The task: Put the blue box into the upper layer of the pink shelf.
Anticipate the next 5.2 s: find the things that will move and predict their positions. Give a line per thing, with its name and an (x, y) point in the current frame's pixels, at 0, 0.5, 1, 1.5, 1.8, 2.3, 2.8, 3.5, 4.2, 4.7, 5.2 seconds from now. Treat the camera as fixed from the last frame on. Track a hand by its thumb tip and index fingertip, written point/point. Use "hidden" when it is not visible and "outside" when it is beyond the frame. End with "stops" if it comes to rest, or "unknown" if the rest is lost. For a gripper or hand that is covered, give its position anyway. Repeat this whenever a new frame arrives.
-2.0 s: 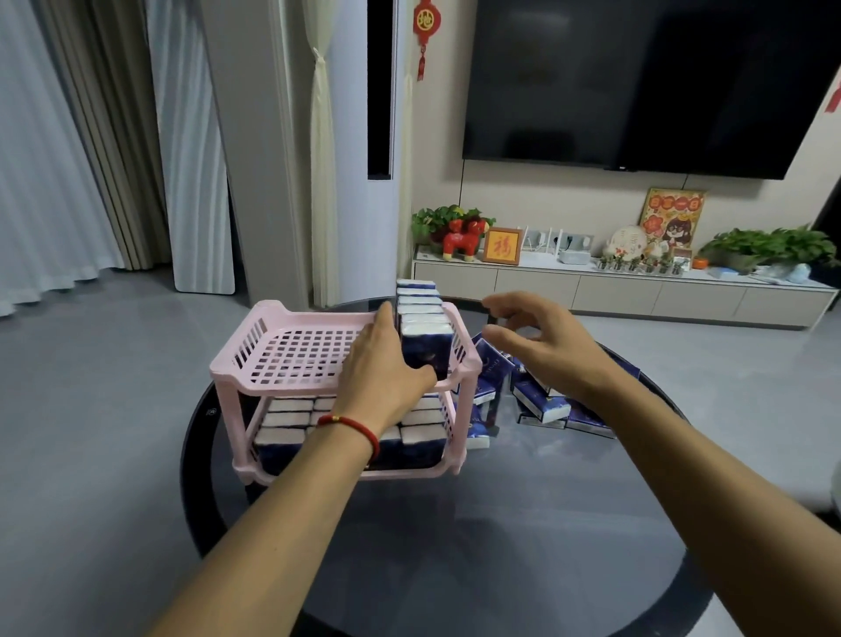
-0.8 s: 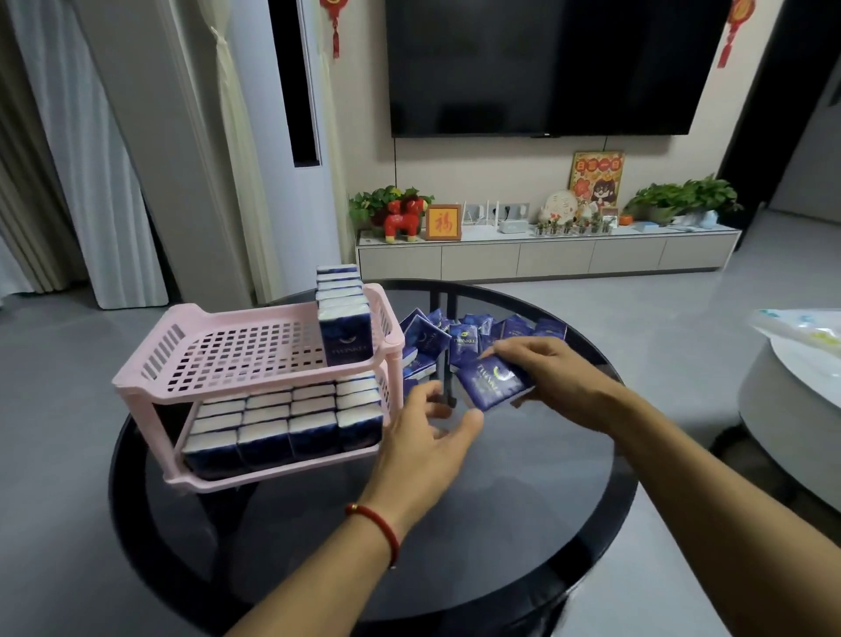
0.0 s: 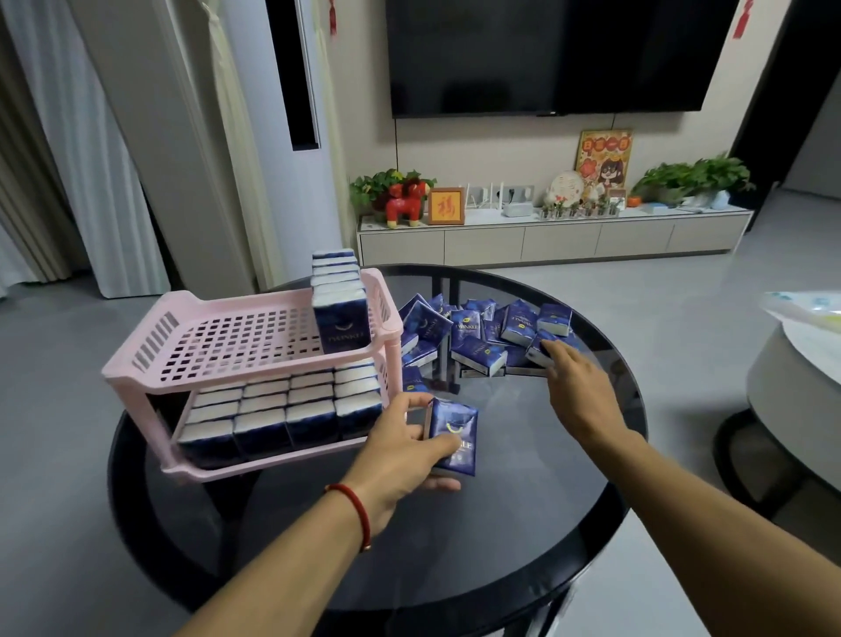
blue tissue pack: (453, 436) (472, 444) (375, 453) (366, 486) (366, 486) (366, 486) (366, 486) (366, 486) (366, 486) (374, 481) (393, 465)
blue tissue pack: (543, 351) (473, 416) (424, 454) (423, 396) (344, 310) (341, 324) (334, 321) (346, 324) stops
blue tissue pack: (478, 356) (478, 356) (478, 356) (478, 356) (478, 356) (478, 356) (478, 356) (478, 356) (478, 356) (486, 360) (436, 472)
left hand: (456, 440)/(440, 402) (480, 417)/(470, 399) (398, 480)/(372, 433) (358, 451)/(350, 391) (308, 381)/(305, 347) (311, 371)/(301, 340) (341, 341)/(330, 285) (311, 232)/(338, 260) (298, 283)/(303, 267) (359, 483)/(396, 430) (388, 468)/(400, 432)
right hand: (555, 369)/(548, 340) (488, 472)/(465, 417) (430, 440)/(427, 417) (438, 392)/(435, 358) (361, 305)/(358, 263) (351, 324)/(345, 290) (348, 280)/(347, 255) (339, 230)/(344, 254) (511, 328)/(501, 325) (506, 344)/(501, 362) (442, 452)/(441, 449)

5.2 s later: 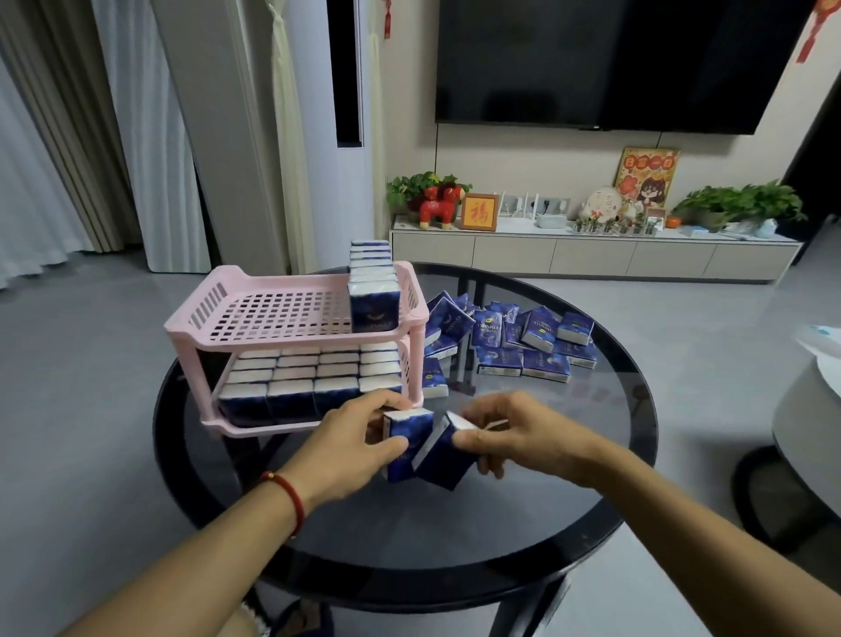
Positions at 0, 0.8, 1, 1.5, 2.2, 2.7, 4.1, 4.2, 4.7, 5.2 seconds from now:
blue tissue pack: (407, 441) (387, 412) (325, 358) (318, 249) (335, 248) stops
blue tissue pack: (447, 450) (389, 444) (333, 395) (320, 277) (332, 274) (332, 274) (334, 265) stops
blue tissue pack: (499, 361) (499, 361) (499, 361) (499, 361) (499, 361) (499, 361) (499, 361) (499, 361) (507, 388) (473, 424)
left hand: (402, 443)/(417, 411) (384, 463)/(400, 395) (331, 415)/(346, 338) (317, 292)/(328, 249) (335, 295)/(327, 233) (341, 295)/(319, 227) (310, 251)/(313, 199) (353, 279)/(367, 254) (501, 408)/(478, 409) (479, 420)/(472, 407)
right hand: (454, 432)/(453, 432) (392, 440)/(396, 393) (428, 341)/(416, 332) (426, 364)/(429, 333) (407, 373)/(409, 348) (409, 375)/(409, 351) (469, 370)/(475, 357) (485, 385)/(496, 350) (506, 396)/(508, 396) (531, 385)/(540, 356)

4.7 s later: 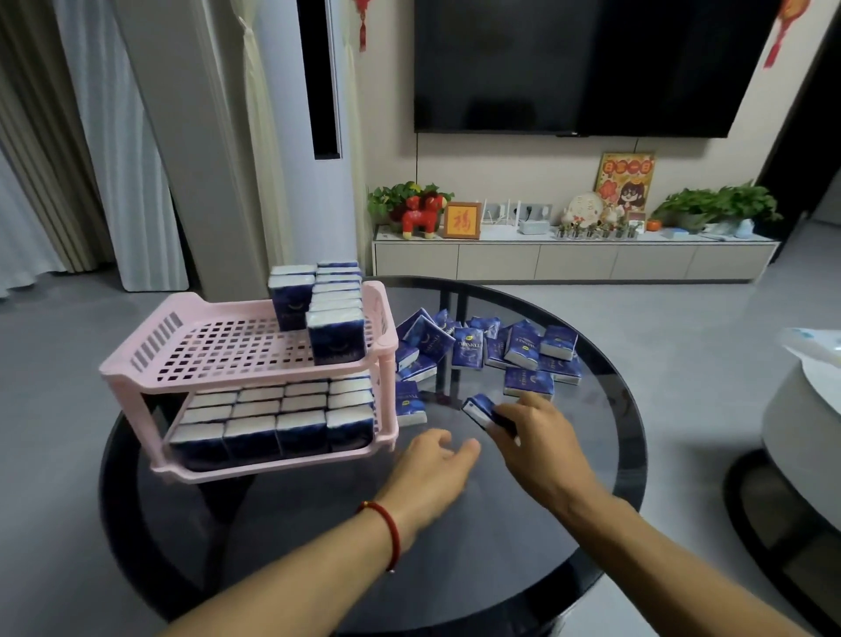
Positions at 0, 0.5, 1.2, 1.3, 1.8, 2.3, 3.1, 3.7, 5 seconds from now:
blue tissue pack: (488, 415) (451, 457) (422, 484) (412, 479) (401, 484) (238, 332) (297, 285) (297, 282) (290, 285)
blue tissue pack: (528, 382) (524, 384) (455, 472) (440, 478) (411, 511) (260, 369) (298, 317) (298, 314) (287, 317)
blue tissue pack: (410, 405) (410, 405) (410, 405) (410, 405) (410, 405) (410, 405) (410, 405) hidden (432, 415)
left hand: (480, 439)/(458, 437) (458, 452)/(450, 437) (449, 467)/(453, 434) (445, 497)/(437, 432) (413, 530)/(408, 471) (251, 377)/(256, 312) (296, 315)/(300, 264) (305, 340)/(305, 262) (379, 491)/(409, 475)
right hand: (486, 423)/(489, 422) (514, 406)/(523, 375) (458, 512)/(436, 423) (439, 524)/(421, 427) (419, 514)/(406, 458) (406, 373)/(392, 364) (402, 364)/(396, 330) (386, 376)/(385, 324) (447, 425)/(437, 413)

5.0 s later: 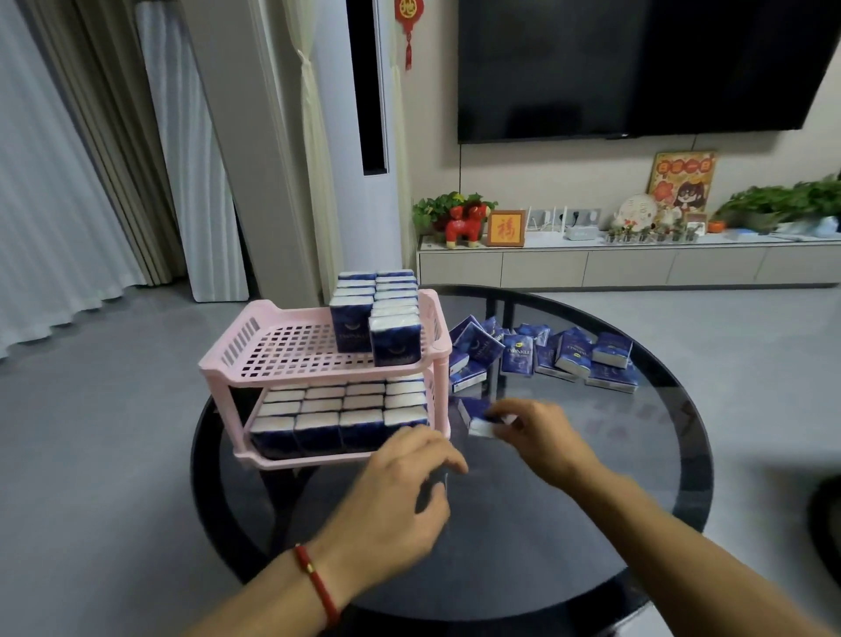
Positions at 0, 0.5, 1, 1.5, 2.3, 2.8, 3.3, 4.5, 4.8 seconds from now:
blue tissue pack: (484, 418) (524, 460) (512, 451) (518, 440) (486, 457) (395, 414) (329, 305) (352, 306) (352, 306)
blue tissue pack: (574, 352) (574, 352) (574, 352) (591, 400) (493, 491) (397, 456) (328, 337) (351, 337) (351, 337)
left hand: (437, 485)/(466, 471) (523, 451)/(519, 412) (504, 448)/(505, 417) (518, 439)/(518, 398) (486, 509)/(489, 454) (394, 469)/(398, 405) (322, 353)/(332, 296) (350, 350)/(347, 287) (350, 352)/(348, 289)
right hand: (498, 429)/(488, 417) (561, 422)/(550, 432) (569, 383)/(573, 346) (612, 391)/(600, 400) (502, 484)/(497, 452) (446, 409)/(451, 402) (438, 397)/(436, 393) (389, 340)/(408, 290) (410, 343)/(407, 304)

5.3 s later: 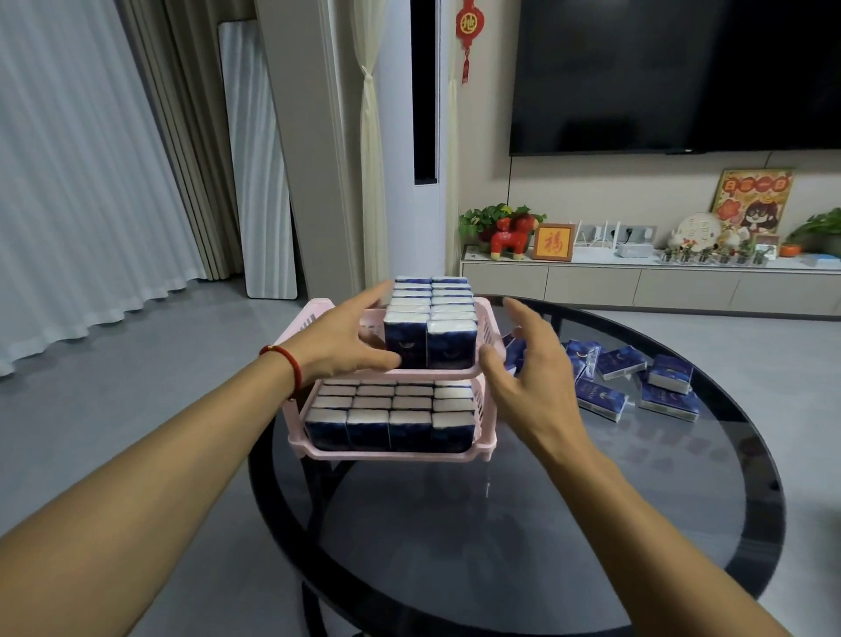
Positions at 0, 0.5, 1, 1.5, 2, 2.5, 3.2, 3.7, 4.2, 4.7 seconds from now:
blue tissue pack: (601, 399) (601, 399) (600, 435) (574, 456) (570, 464) (557, 483) (528, 474) (429, 412) (374, 369) (365, 367)
blue tissue pack: (669, 402) (669, 402) (669, 402) (669, 402) (643, 429) (582, 483) (532, 506) (444, 443) (392, 397) (382, 398)
left hand: (399, 361)/(403, 281) (542, 465)/(554, 431) (575, 455)/(560, 425) (564, 474)/(565, 441) (568, 480)/(554, 445) (577, 493)/(574, 445) (527, 512)/(530, 463) (449, 442)/(436, 386) (391, 401)/(370, 349) (385, 398)/(362, 345)
right hand: (488, 344)/(507, 297) (597, 425)/(619, 383) (608, 448)/(606, 433) (663, 439)/(671, 400) (629, 437)/(641, 425) (585, 528)/(563, 440) (535, 511)/(527, 462) (458, 443)/(444, 383) (419, 346)/(469, 303) (420, 343)/(440, 293)

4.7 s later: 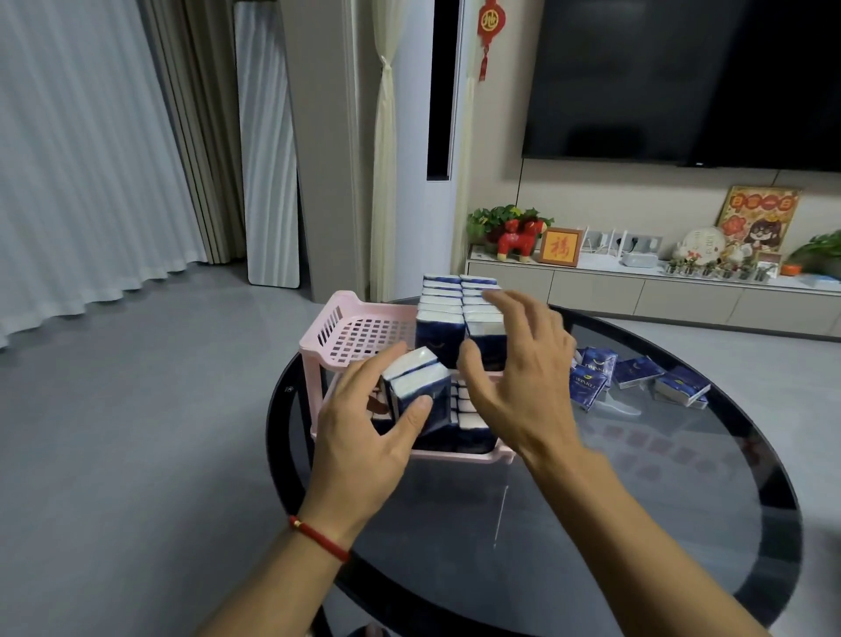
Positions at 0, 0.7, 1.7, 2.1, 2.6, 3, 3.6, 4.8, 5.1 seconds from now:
blue tissue pack: (410, 365) (389, 394) (408, 372) (380, 299) (402, 299) stops
blue tissue pack: (423, 397) (444, 339) stops
blue tissue pack: (586, 387) (586, 387) (586, 387) (586, 387) (586, 387) (586, 387) (586, 387) (596, 462) (601, 468)
left hand: (424, 396)/(403, 342) (384, 372)/(385, 349) (394, 336)/(408, 330) (379, 283)/(381, 268) (397, 305)/(397, 259) (373, 280)/(386, 253) (581, 486)/(599, 466) (593, 460)/(585, 432) (598, 450)/(594, 429)
right hand: (464, 343)/(483, 294) (448, 342)/(454, 310) (487, 325)/(467, 287) (530, 331)/(516, 304) (530, 336)/(520, 315) (561, 349)/(549, 329) (590, 423)/(600, 378) (668, 417)/(688, 379) (684, 402)/(676, 376)

